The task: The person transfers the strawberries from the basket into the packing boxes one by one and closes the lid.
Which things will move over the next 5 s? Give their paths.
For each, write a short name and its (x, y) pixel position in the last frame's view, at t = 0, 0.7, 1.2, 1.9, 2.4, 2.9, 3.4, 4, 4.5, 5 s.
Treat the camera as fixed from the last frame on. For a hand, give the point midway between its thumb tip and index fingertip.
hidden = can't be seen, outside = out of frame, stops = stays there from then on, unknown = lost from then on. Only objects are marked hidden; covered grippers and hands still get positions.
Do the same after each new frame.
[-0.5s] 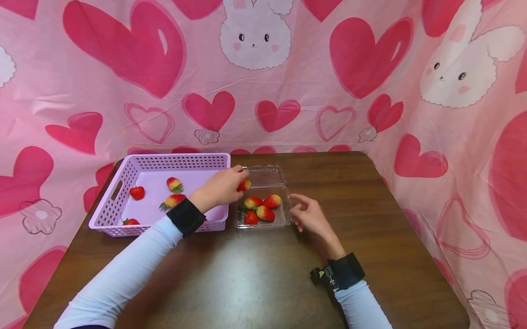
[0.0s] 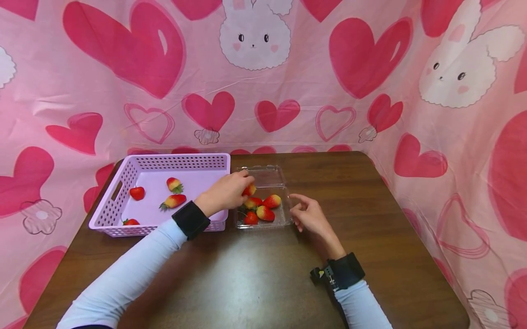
red and yellow strawberry: (249, 190) (256, 195) (267, 201) (273, 206) (278, 207) (281, 208) (282, 209) (282, 211) (282, 212) (280, 215)
left hand: (250, 192) (256, 199) (268, 206) (274, 209) (279, 211) (282, 210) (283, 212) (283, 213) (284, 216) (283, 210)

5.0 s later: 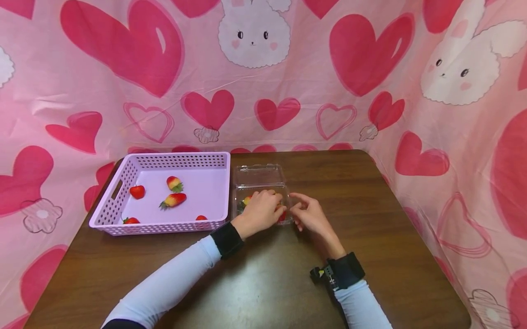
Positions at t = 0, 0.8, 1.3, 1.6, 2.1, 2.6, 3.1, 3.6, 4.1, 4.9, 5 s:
left hand: (283, 209) (274, 192) (265, 181) (258, 175) (237, 166) (219, 162) (196, 164) (180, 175) (172, 180) (176, 180) (177, 180)

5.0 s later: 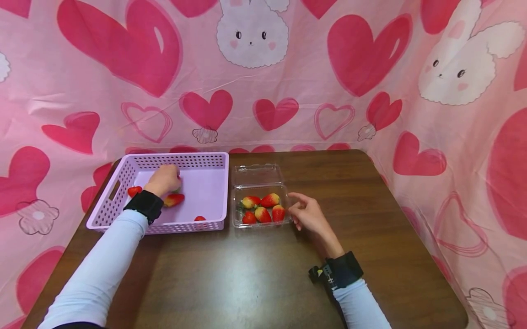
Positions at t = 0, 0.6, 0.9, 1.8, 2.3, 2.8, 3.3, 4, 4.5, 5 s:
red and yellow strawberry: (174, 186) (176, 183) (178, 182) (181, 183) (185, 183) (188, 183) (192, 179) (202, 176) (209, 175) (217, 177)
left hand: (175, 180) (176, 182) (176, 183) (180, 184) (184, 185) (186, 185) (191, 182) (201, 178) (209, 178) (217, 179)

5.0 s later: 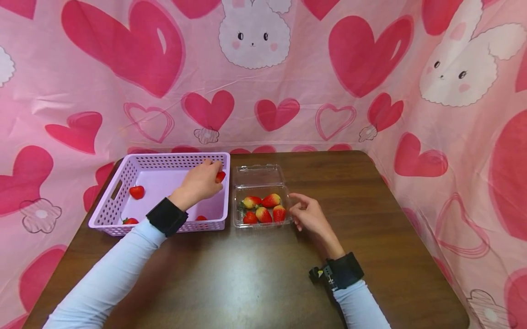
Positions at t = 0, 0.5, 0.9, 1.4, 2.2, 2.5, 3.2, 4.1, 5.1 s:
red and yellow strawberry: (219, 176) (226, 180) (233, 182) (241, 186) (253, 195) (254, 199) (254, 204) (252, 206) (251, 207)
left hand: (218, 179) (226, 182) (233, 184) (242, 188) (254, 198) (256, 203) stops

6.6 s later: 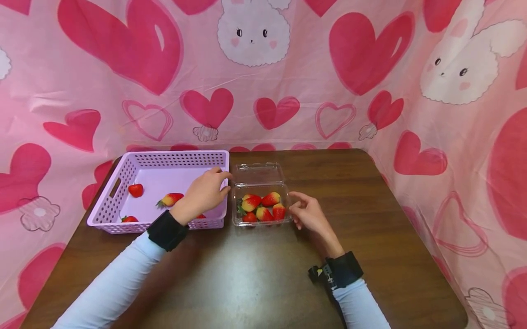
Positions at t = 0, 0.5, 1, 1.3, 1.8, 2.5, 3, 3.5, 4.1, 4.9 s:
long red and yellow strawberry: (170, 199) (170, 199) (170, 199) (170, 199) (170, 199) (173, 199) (173, 200) (173, 201) (175, 199) (182, 195)
left hand: (229, 184) (207, 183) (187, 187) (179, 194) (172, 199) (172, 201) (173, 202) (171, 205) (173, 203) (182, 196)

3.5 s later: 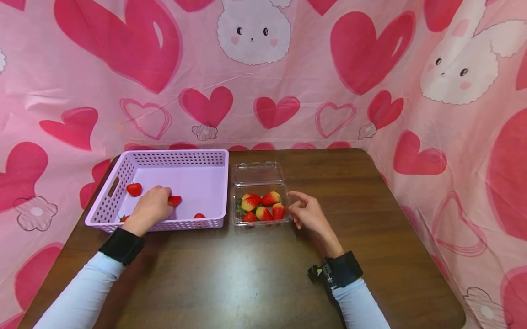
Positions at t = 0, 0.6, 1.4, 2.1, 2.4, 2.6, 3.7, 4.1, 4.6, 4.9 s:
long red and yellow strawberry: (172, 201) (174, 199) (181, 194) (189, 189) (192, 188) (193, 188) (210, 189) (214, 188) (220, 188) (224, 188)
left hand: (170, 205) (172, 202) (182, 196) (186, 190) (190, 190) (191, 190) (208, 189) (212, 188) (218, 188) (224, 189)

